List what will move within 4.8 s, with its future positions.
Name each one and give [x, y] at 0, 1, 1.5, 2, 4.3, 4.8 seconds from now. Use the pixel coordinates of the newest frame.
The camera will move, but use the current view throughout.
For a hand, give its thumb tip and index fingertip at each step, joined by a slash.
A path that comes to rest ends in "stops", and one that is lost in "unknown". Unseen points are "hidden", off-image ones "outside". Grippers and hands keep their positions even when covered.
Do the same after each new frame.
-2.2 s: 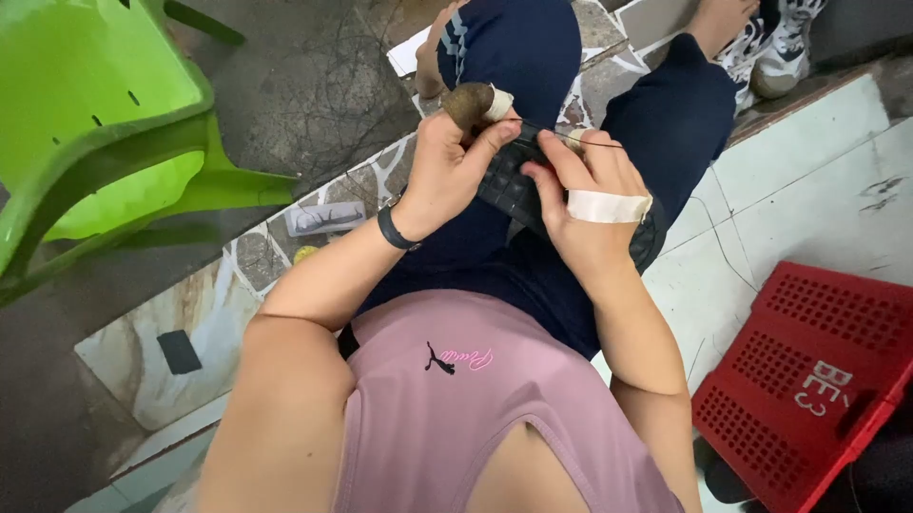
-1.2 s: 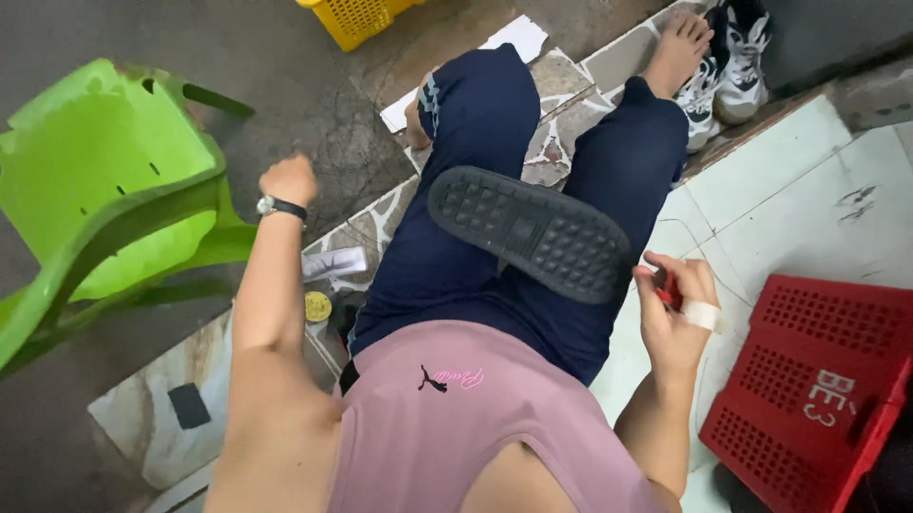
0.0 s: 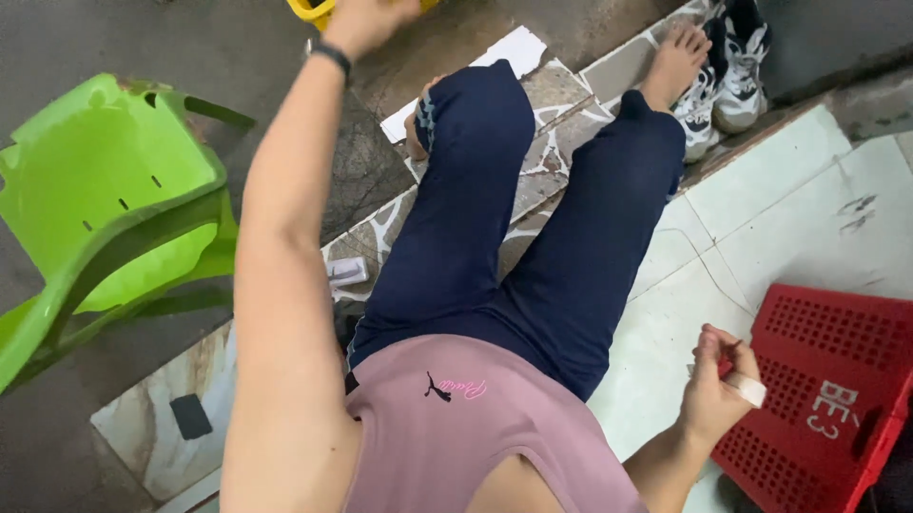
red thread snips: [722, 366] hidden hidden [652, 252] [635, 322] [494, 244]
left hand: [416, 6]/outside [574, 161]/[564, 144] [547, 136]/[544, 117] [587, 342]/[599, 322] [133, 55]/[137, 55] [397, 206]/[380, 134]
right hand: [714, 334]/[712, 331] outside unknown

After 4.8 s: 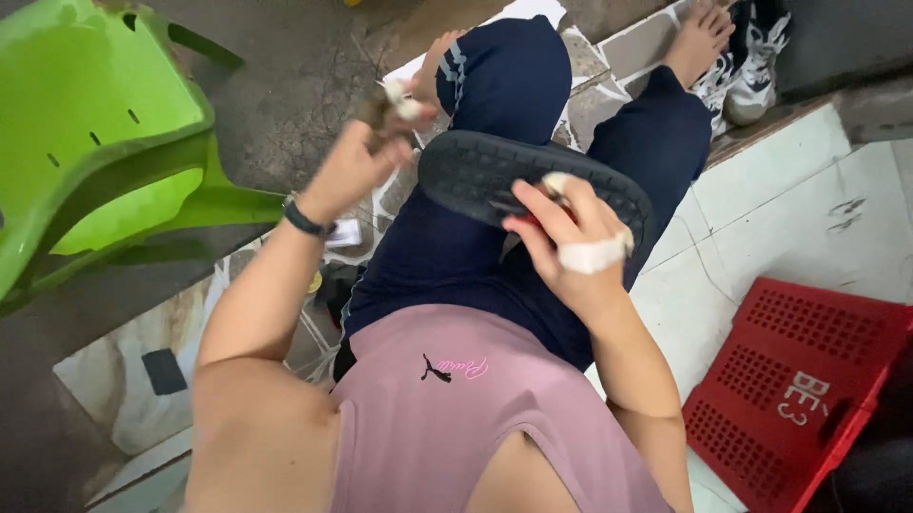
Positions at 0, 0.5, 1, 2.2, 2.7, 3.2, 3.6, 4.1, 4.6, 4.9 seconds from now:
red thread snips: [522, 214] [495, 170] hidden [704, 281] [707, 282] [673, 248] [563, 179] [497, 193] stops
left hand: [418, 165]/[405, 85] [447, 178]/[409, 196] [465, 175]/[443, 183] [476, 180]/[466, 148] unknown
right hand: [508, 214]/[516, 186] [476, 165]/[485, 142] [480, 158]/[484, 145] [689, 276]/[712, 263] [691, 272]/[725, 261] [646, 240]/[675, 220] [548, 193]/[564, 158] [494, 201]/[494, 185] [496, 196]/[496, 189] [499, 196]/[504, 194]

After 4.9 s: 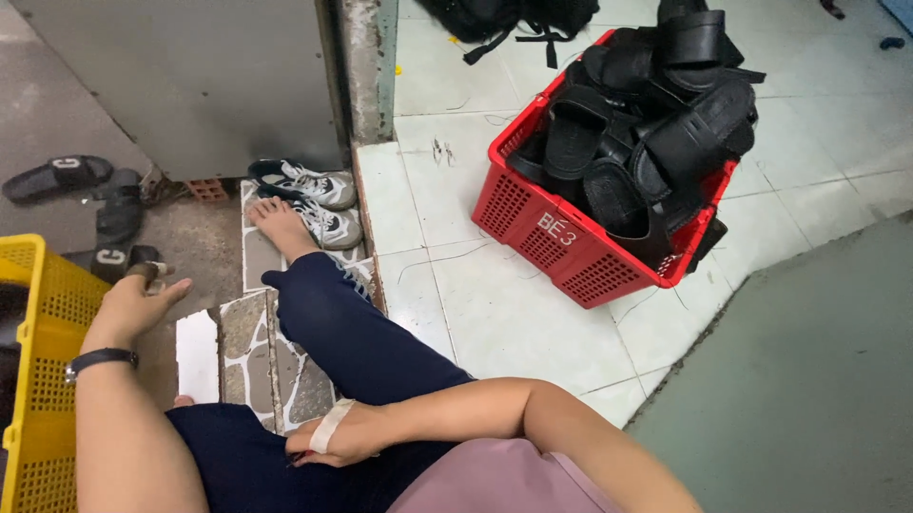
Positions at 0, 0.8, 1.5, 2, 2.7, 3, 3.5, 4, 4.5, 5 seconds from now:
left hand: [191, 282]/[170, 273] [149, 316]/[117, 316] [120, 324]/[84, 319] [120, 326]/[83, 322] [125, 322]/[86, 316] [127, 322]/[92, 314] stops
right hand: [299, 465]/[303, 455] [335, 453]/[333, 445] [353, 467]/[348, 460] [335, 474]/[330, 465] [341, 458]/[343, 445] [343, 459]/[345, 447] [341, 460]/[343, 447] [340, 458]/[343, 446] [337, 462]/[340, 450] [389, 408]/[390, 399]

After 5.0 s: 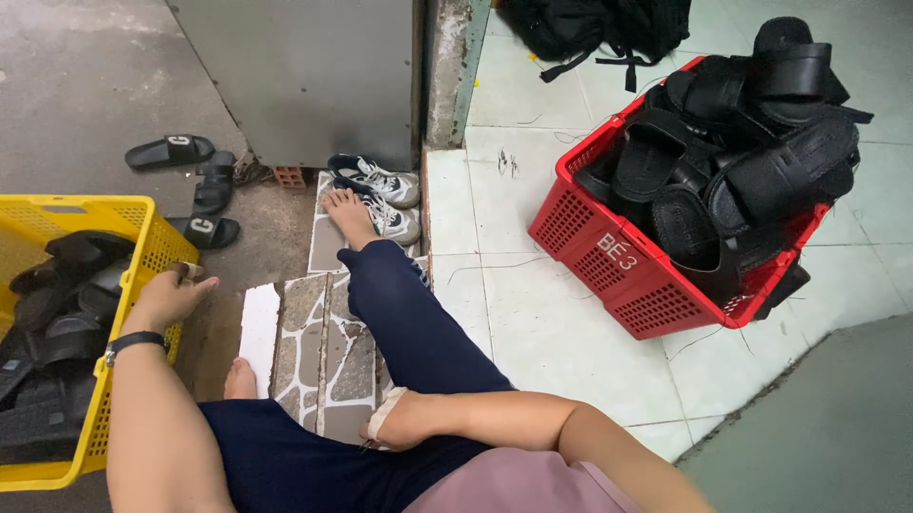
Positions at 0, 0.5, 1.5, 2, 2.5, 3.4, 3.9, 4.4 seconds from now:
black slide sandal: [785, 288] [785, 288] [785, 288] [785, 288] [785, 288] [785, 288] [785, 288] [716, 293]
red plastic basket of black sandals: [688, 195] [688, 195] [688, 195] [688, 195] [674, 233] [645, 216] [608, 226] [608, 226]
left hand: [217, 279]/[191, 269] [218, 280]/[186, 268] [213, 286]/[181, 277] [215, 289]/[194, 283] [216, 287]/[195, 283] [244, 267]/[217, 272] [274, 269]/[257, 263] [273, 306]/[250, 289]
right hand: [427, 404]/[429, 396] [438, 432]/[438, 423] [356, 431]/[351, 435] [650, 286]/[650, 261] [722, 310]/[713, 301] [560, 219]/[563, 224] [573, 260]/[587, 227] [688, 309]/[710, 298]

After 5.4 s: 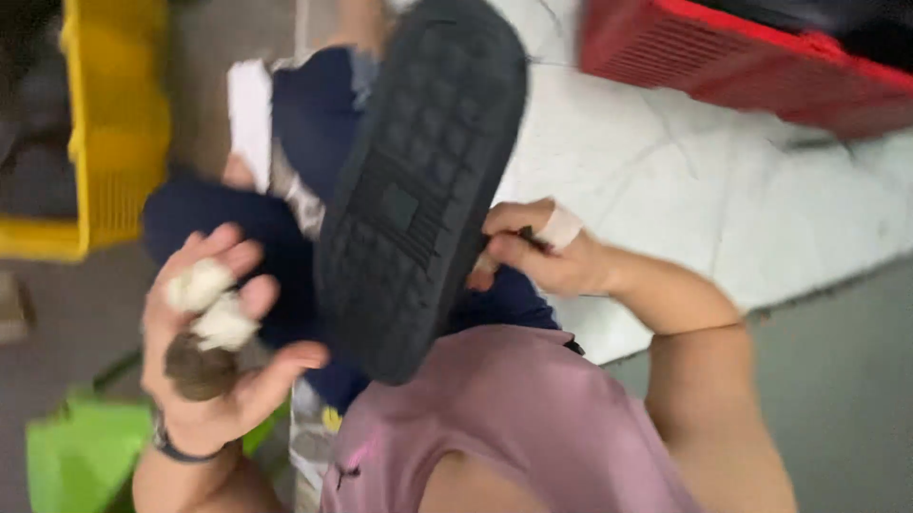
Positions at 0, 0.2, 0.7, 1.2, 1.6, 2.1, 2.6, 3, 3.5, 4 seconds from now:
black slide sandal: [421, 185] [322, 255] [319, 281] [323, 277] [330, 275] [334, 274] [347, 268] [360, 269] [374, 273] [371, 278]
red thread snips: [525, 237] [508, 232] [479, 226] [490, 268] [467, 241] [461, 236] [454, 233] [456, 236] [480, 211] [370, 303]
left hand: [320, 355]/[261, 285] [363, 331]/[334, 260] [396, 275]/[365, 236] [422, 229]/[413, 223] [414, 233]/[407, 233] [411, 234]/[409, 238] [415, 235]/[409, 239] [379, 241]/[377, 229] [159, 362]/[147, 383] [345, 337]/[292, 326]
right hand: [495, 244]/[484, 250] [439, 257]/[414, 245] [448, 248]/[470, 236] [479, 274]/[457, 250] [460, 255]/[452, 221] [452, 244]/[445, 224] [449, 244]/[441, 224] [445, 241]/[447, 230] [461, 225]/[469, 191] [371, 315]/[356, 290]

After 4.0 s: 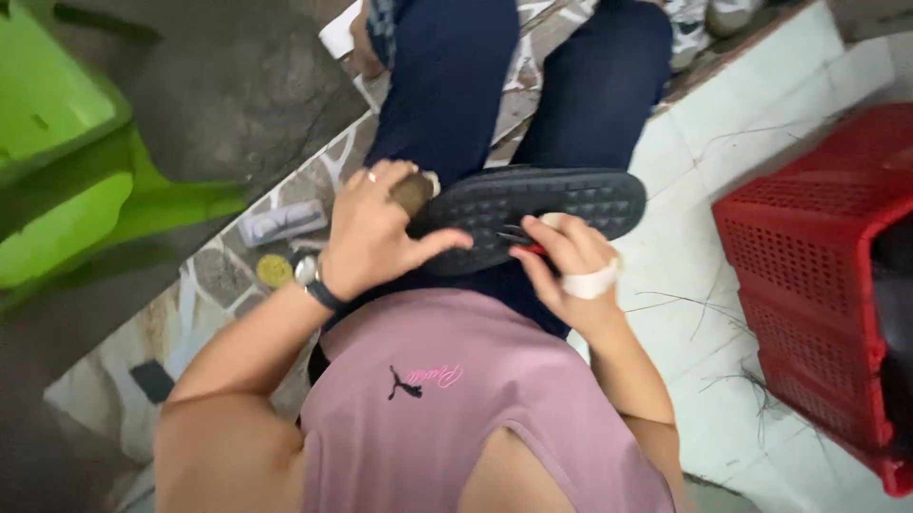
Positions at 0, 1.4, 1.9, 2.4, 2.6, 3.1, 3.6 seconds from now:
black slide sandal: [521, 217] [526, 197] [519, 187] [469, 160] [466, 154] [465, 156] [481, 166]
red thread snips: [526, 242] [510, 231] [513, 225] [572, 206] [549, 212] stops
left hand: [472, 245]/[427, 190] [487, 124]/[473, 132] [476, 99]/[460, 123] [356, 27]/[392, 91] [379, 15]/[384, 66] [398, 54]/[394, 64] [407, 55]/[427, 86]
right hand: [513, 250]/[529, 222] [491, 236]/[514, 205] [494, 234]/[515, 201] [539, 212]/[567, 168] [529, 214]/[546, 173] stops

